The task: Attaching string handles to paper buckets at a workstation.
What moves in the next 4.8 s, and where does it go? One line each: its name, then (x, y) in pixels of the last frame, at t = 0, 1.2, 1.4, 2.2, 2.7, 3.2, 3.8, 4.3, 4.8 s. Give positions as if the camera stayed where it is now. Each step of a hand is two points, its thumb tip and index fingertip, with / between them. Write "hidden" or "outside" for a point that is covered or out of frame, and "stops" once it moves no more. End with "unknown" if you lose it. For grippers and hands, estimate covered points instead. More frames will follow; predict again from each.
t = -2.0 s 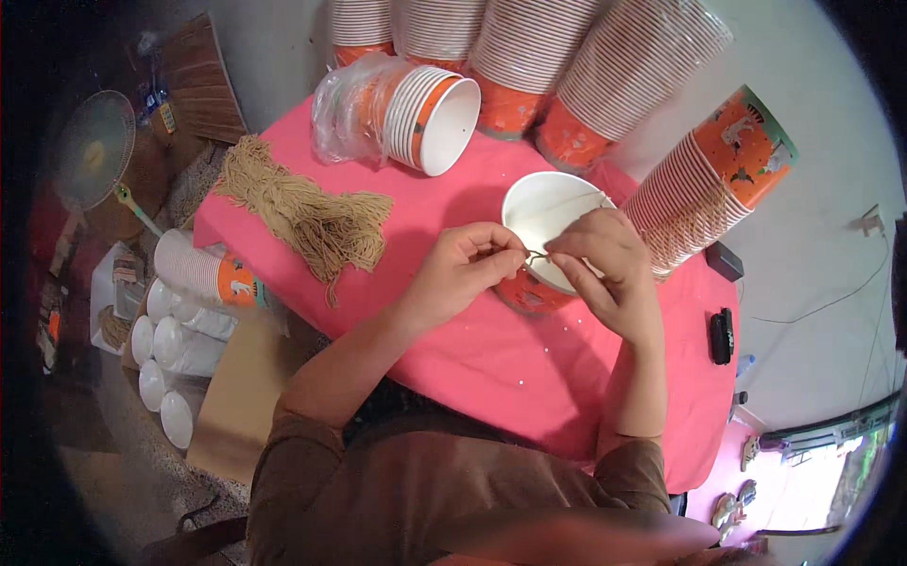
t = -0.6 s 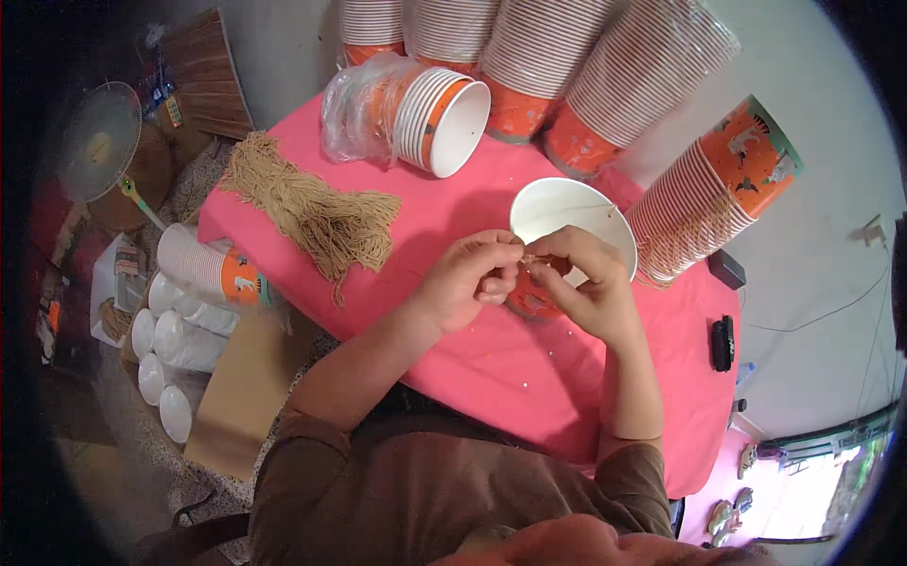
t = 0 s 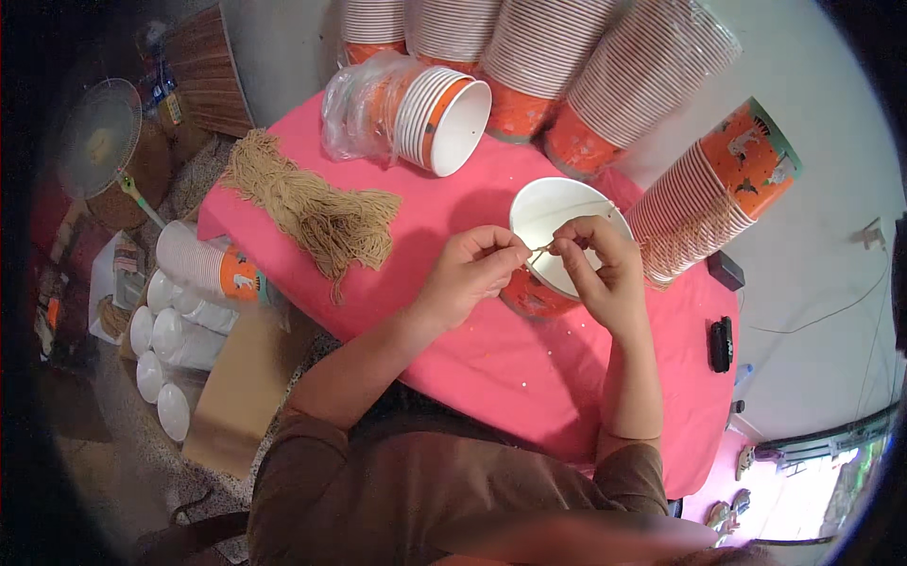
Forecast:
orange paper bucket: (563, 243) (551, 245) (557, 255) (543, 256) (537, 258) (532, 257) (546, 263) (574, 267) (584, 272)
tan twine string: (541, 252) (525, 267) (523, 278) (509, 293) (506, 301) (497, 298) (525, 330) (536, 313) (529, 315)
left hand: (519, 251)/(524, 253) (512, 273)/(518, 279) (505, 276)/(509, 282) (494, 293)/(492, 299) (493, 310)/(501, 309) (470, 277)/(468, 288) (491, 277)/(490, 284) (533, 299)/(541, 306) (531, 281)/(534, 292)
right hand: (561, 244)/(561, 239) (537, 306)/(530, 285) (537, 315)/(535, 287) (526, 331)/(523, 313) (524, 336)/(520, 314) (528, 341)/(520, 324) (551, 352)/(549, 327) (549, 357)/(543, 331) (539, 354)/(538, 343)

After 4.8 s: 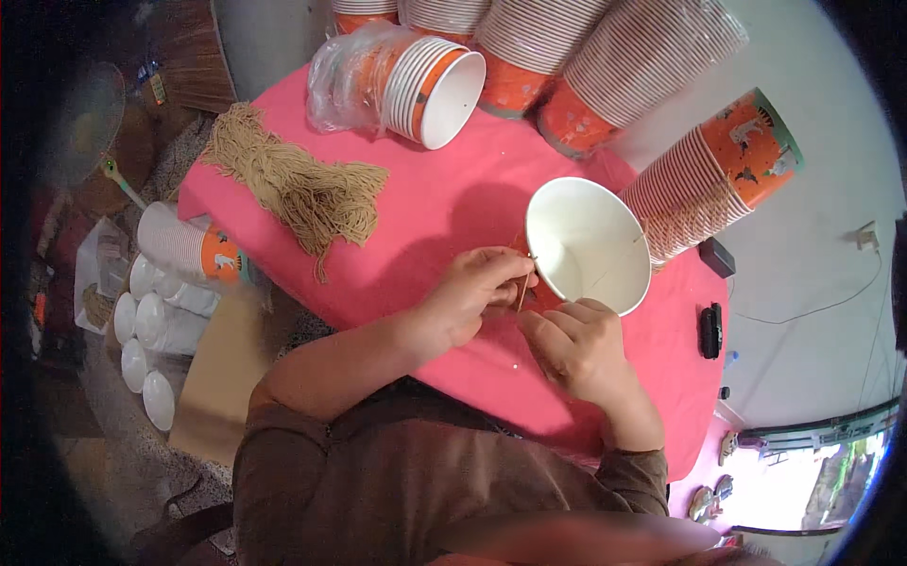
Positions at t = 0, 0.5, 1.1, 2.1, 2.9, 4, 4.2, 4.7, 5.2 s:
orange paper bucket: (581, 250) (581, 249) (579, 252) (587, 216) (584, 220) (587, 242) (584, 227) (566, 242) (578, 244)
tan twine string: (523, 294) (545, 292) (529, 306) (574, 277) (557, 282) (526, 294) (573, 292) (563, 272) (595, 215)
left hand: (525, 258)/(527, 270) (538, 281)/(543, 286) (534, 281)/(528, 297) (563, 257)/(577, 245) (551, 269)/(547, 268) (526, 273)/(525, 274) (521, 248)/(540, 233) (520, 224)/(525, 211) (511, 183)/(521, 169)
right hand: (533, 335)/(532, 323) (551, 325)/(555, 316) (539, 353)/(532, 325) (588, 312)/(595, 314) (563, 326)/(571, 317) (522, 349)/(526, 339) (538, 341)/(545, 333) (592, 338)/(596, 307) (625, 332)/(648, 279)

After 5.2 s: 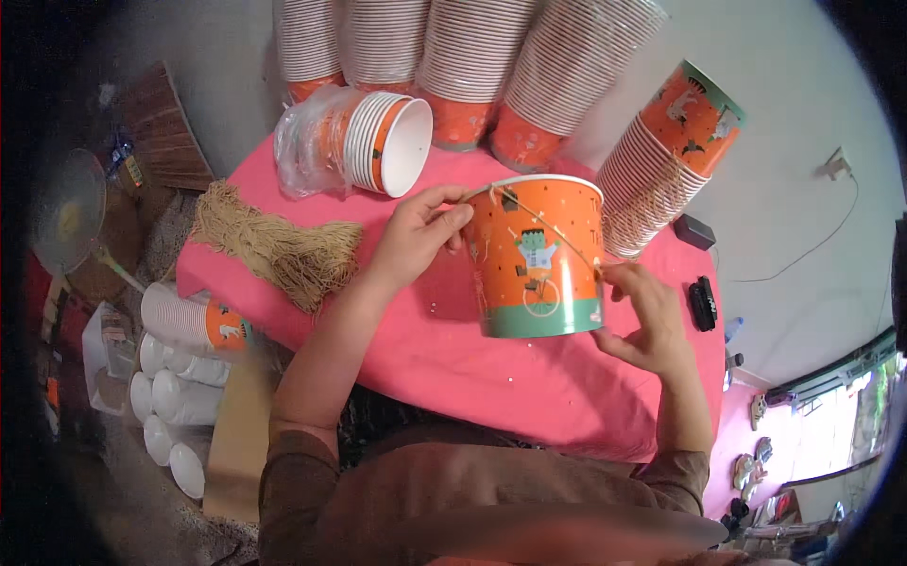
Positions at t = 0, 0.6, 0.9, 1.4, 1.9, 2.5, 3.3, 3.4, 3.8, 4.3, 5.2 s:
orange paper bucket: (537, 256) (732, 82) (710, 96) (695, 115) stops
tan twine string: (547, 226) (756, 115) (730, 131) (711, 149) (708, 150) (705, 151) hidden hidden hidden hidden hidden
orange paper bucket: (404, 146) (404, 146) (404, 146) (404, 146) (404, 146) (404, 146) (404, 146) (404, 146) (404, 140) (480, 205) (515, 223)
short bucket stack in plastic sleeve: (343, 140) (343, 140) (343, 140) (343, 140) (343, 140) (343, 140) (343, 140) (343, 140) (343, 139) (340, 145) (361, 148)
left hand: (467, 215)/(474, 201) (460, 259)/(465, 253) (465, 264)/(468, 259) (467, 271)/(472, 266) (467, 273)/(470, 269) (467, 269)/(471, 263) (468, 266)/(469, 261) (456, 254)/(457, 246) (385, 196)/(377, 181) (422, 219)/(413, 195) (348, 102)/(354, 95)
right hand: (600, 326)/(608, 272) (814, 59)/(798, 75) (771, 78)/(765, 96) (752, 97)/(746, 115) (745, 96)/(741, 117) (746, 92)/(737, 121) (607, 251)/(611, 242) (547, 242)/(549, 226) (380, 190)/(381, 179) (509, 239)/(512, 228) (515, 286)/(522, 274)

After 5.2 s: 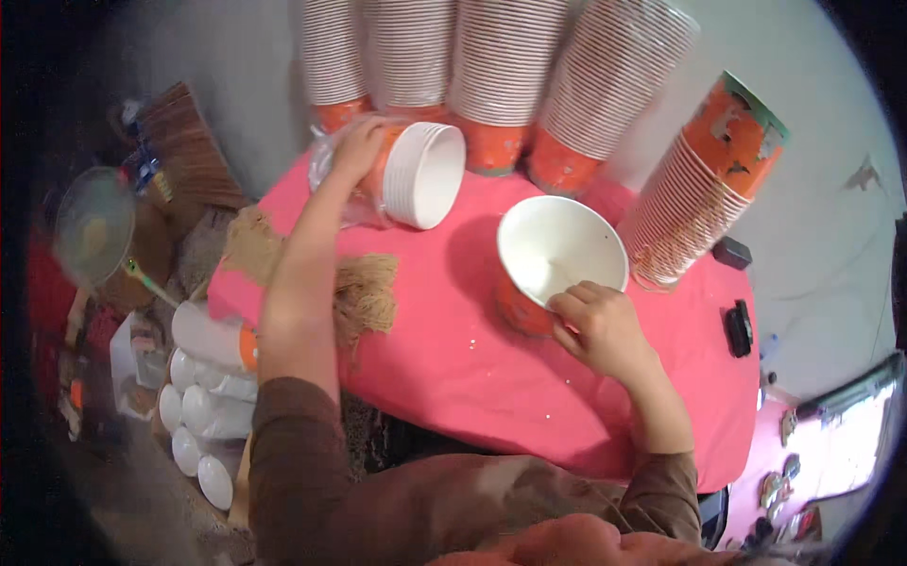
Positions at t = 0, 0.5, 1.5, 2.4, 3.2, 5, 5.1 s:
orange paper bucket: (557, 263) (552, 262) (565, 268) (588, 249) (560, 266) stops
short bucket stack in plastic sleeve: (394, 173) (413, 189) stops
left hand: (379, 127)/(384, 118) (390, 128)/(383, 90) (525, 269)/(532, 258) (568, 295)/(567, 275) (449, 340)/(448, 332) (461, 324)/(458, 320) (521, 391)/(521, 387)
right hand: (556, 326)/(563, 314) (568, 330)/(563, 293) (627, 292)/(617, 264) (589, 301)/(587, 289) (558, 328)/(561, 312) (555, 322)/(558, 306) (557, 324)/(556, 300)

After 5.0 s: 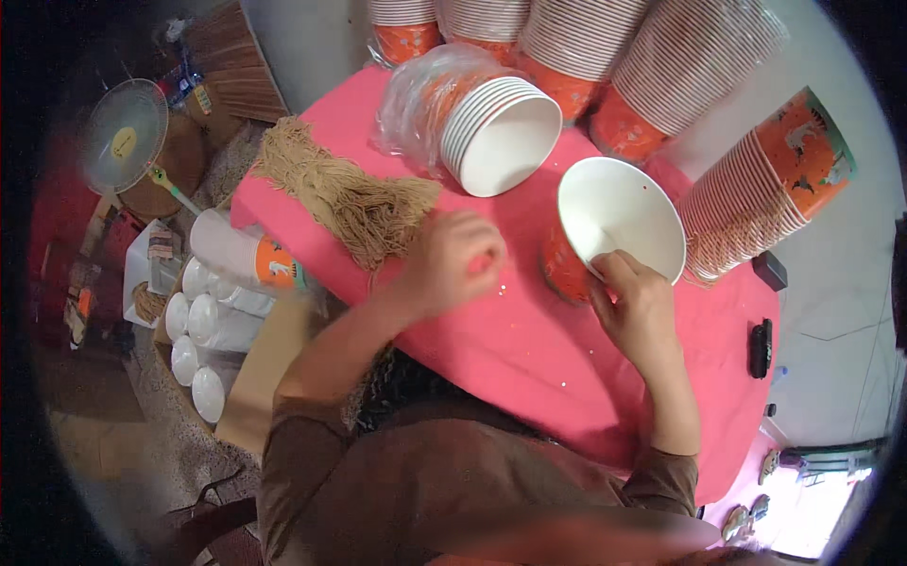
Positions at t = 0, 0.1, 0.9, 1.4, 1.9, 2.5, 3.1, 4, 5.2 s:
orange paper bucket: (612, 229) (609, 229) (609, 239) (605, 238) (610, 251) (609, 247) stops
tan twine string: hidden (472, 280) (466, 271) (467, 272) (566, 272) (544, 272) (522, 250) (580, 259) (544, 307)
left hand: (494, 267)/(491, 263) (544, 352)/(545, 348) (555, 282)/(550, 276) (561, 284)/(554, 276) (542, 284)/(545, 267) (522, 302)/(538, 298) (414, 210)/(438, 200) (575, 268)/(580, 273) (547, 271)/(549, 264)
right hand: (594, 287)/(601, 270) (596, 289)/(601, 263) (604, 282)/(600, 270) (585, 278)/(578, 268) (684, 262)/(684, 251) (662, 289)/(654, 259) (603, 282)/(599, 278) (604, 266)/(595, 238) (568, 261)/(578, 260)

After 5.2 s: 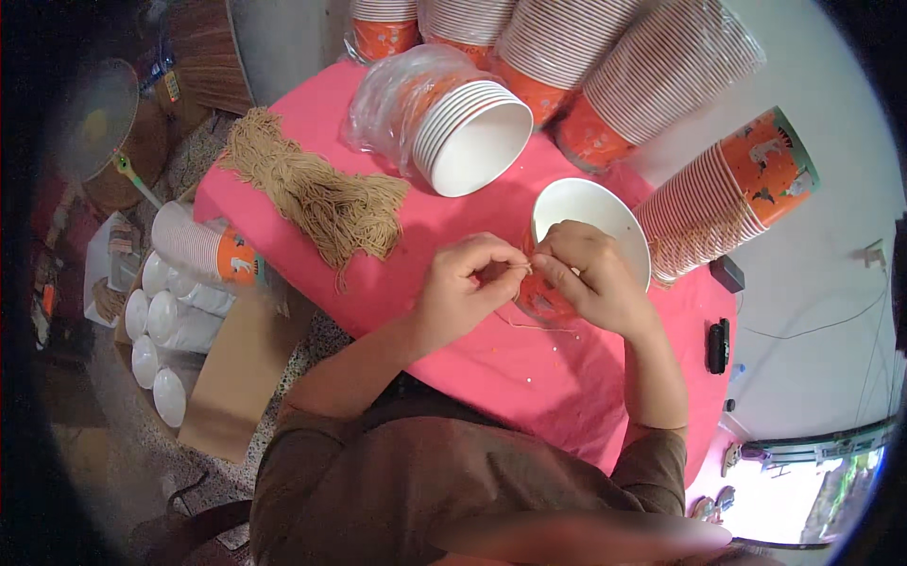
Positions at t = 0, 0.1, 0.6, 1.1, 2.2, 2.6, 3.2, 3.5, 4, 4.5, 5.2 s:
left hand: (519, 271)/(521, 264) (521, 267)/(522, 263) (507, 250)/(512, 251) (512, 252)/(518, 257) (512, 256)/(522, 258) (517, 258)/(524, 259) (527, 266)/(537, 257) (523, 263)/(530, 253) (504, 267)/(514, 268) (499, 305)/(503, 300) (525, 277)/(528, 289)
right hand: (540, 261)/(550, 260) (538, 262)/(550, 265) (523, 282)/(539, 263) (530, 280)/(543, 265) (542, 270)/(546, 259) (554, 262)/(557, 259) (568, 273)/(575, 269) (571, 284)/(575, 279) (528, 352)/(532, 315) (520, 329)/(531, 336) (507, 374)/(513, 373)

